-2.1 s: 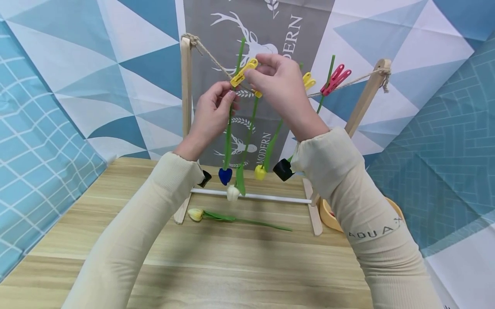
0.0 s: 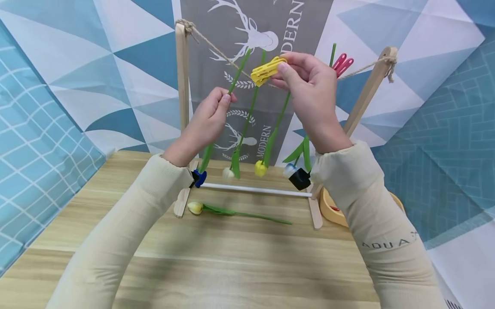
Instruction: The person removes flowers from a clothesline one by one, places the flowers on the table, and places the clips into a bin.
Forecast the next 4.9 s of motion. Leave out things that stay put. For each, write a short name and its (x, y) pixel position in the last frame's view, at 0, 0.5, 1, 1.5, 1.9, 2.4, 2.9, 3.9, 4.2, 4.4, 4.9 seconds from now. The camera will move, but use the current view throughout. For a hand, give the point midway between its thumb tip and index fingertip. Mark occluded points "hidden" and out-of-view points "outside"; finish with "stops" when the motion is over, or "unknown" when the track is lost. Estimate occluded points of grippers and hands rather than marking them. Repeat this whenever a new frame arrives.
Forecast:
dark blue tulip: (213, 137) (220, 143) (224, 146) (230, 153) (233, 160) (232, 166) (230, 172) (225, 182) (224, 185) (224, 188) (225, 192)
yellow clothespin: (268, 70) (290, 89) (299, 104) (306, 115) (310, 122) (310, 130) (313, 137) (314, 150) (316, 155) (317, 158) (322, 165)
left hand: (227, 98) (235, 118) (240, 132) (247, 145) (250, 154) (252, 161) (252, 170) (253, 182) (255, 188) (255, 190) (255, 198)
right hand: (275, 58) (298, 79) (306, 96) (313, 110) (316, 116) (316, 127) (318, 133) (318, 146) (320, 152) (321, 156) (326, 163)

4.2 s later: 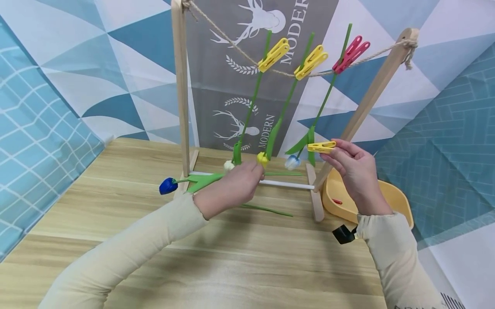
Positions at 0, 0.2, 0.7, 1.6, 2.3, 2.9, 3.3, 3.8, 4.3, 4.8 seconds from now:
dark blue tulip: (224, 176) (224, 179) (225, 183) (228, 190) (230, 201) (231, 204) (232, 205) (232, 208) stops
yellow clothespin: (322, 147) (322, 150) (328, 158) (337, 169) (345, 178) (349, 183) (349, 185) (348, 186) (346, 188) (344, 188)
left hand: (256, 180) (256, 182) (256, 190) (254, 199) (256, 207) (259, 213) (259, 214) (258, 218) stops
right hand: (326, 144) (327, 148) (332, 156) (341, 169) (349, 178) (353, 184) (354, 185) (354, 187) (350, 187) (348, 187)

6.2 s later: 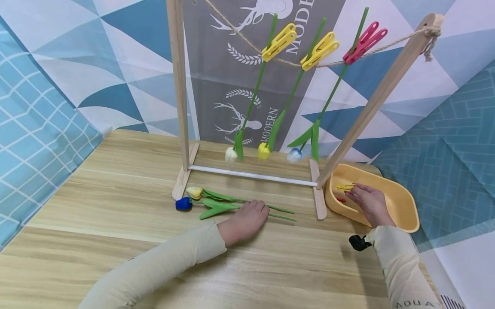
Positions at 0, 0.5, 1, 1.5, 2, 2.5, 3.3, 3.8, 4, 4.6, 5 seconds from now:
left hand: (257, 217) (256, 218) (256, 218) (255, 219) (255, 219) (255, 218) (255, 218) (253, 217) (250, 217) (240, 208) (231, 198)
right hand: (351, 187) (349, 187) (345, 188) (343, 189) (342, 190) (346, 197) (345, 199) (345, 200) (346, 199) (342, 187) (327, 185)

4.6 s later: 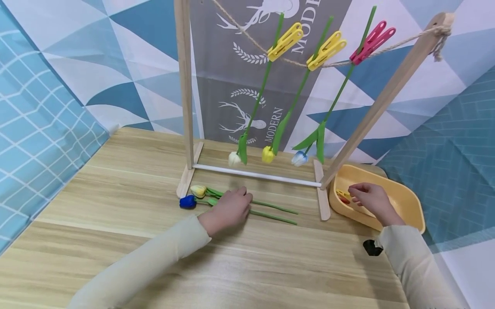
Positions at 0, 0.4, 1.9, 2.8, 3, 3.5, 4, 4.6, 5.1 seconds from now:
left hand: (244, 207) (234, 197) (223, 149) (239, 113) (241, 107) (247, 92) (254, 83) (261, 80) (266, 79)
right hand: (346, 188) (331, 186) (282, 152) (275, 117) (275, 107) (280, 70) (286, 45) (290, 25) (293, 18)

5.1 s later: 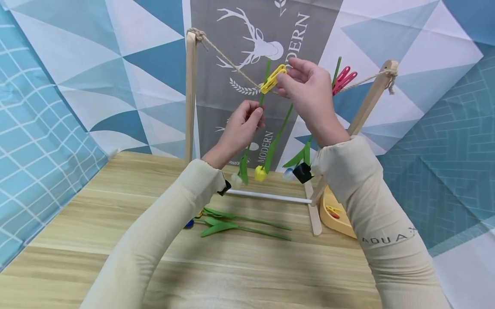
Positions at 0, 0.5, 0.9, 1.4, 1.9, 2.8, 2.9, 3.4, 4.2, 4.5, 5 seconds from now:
white tulip: (256, 121) (254, 124) (251, 124) (248, 126) (243, 132) (242, 155) (242, 157) (241, 163) (238, 175) (236, 183) (235, 191)
yellow clothespin: (273, 79) (273, 81) (274, 82) (282, 74) (292, 86) (305, 114) (306, 115) (312, 127) (315, 145) (315, 150) (318, 158)
left hand: (259, 108) (258, 110) (258, 110) (253, 113) (253, 120) (261, 146) (261, 148) (262, 158) (260, 173) (260, 183) (260, 193)
right hand: (280, 64) (275, 69) (277, 70) (289, 64) (299, 77) (312, 108) (313, 109) (318, 122) (321, 141) (322, 147) (326, 154)

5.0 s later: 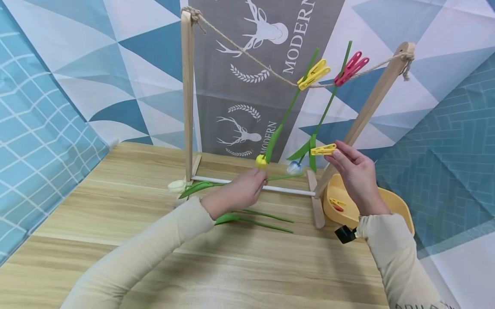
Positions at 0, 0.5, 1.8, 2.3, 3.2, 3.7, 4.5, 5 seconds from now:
white tulip: (236, 183) (233, 193) (228, 210) (228, 214) (228, 222) (228, 226) (228, 230) (229, 231)
yellow clothespin: (323, 149) (324, 158) (336, 178) (338, 183) (344, 188) (343, 190) stops
left hand: (262, 185) (259, 196) (254, 216) (254, 222) (255, 232) (255, 235) (254, 239) (253, 241)
right hand: (332, 145) (329, 156) (342, 178) (344, 182) (348, 189) stops

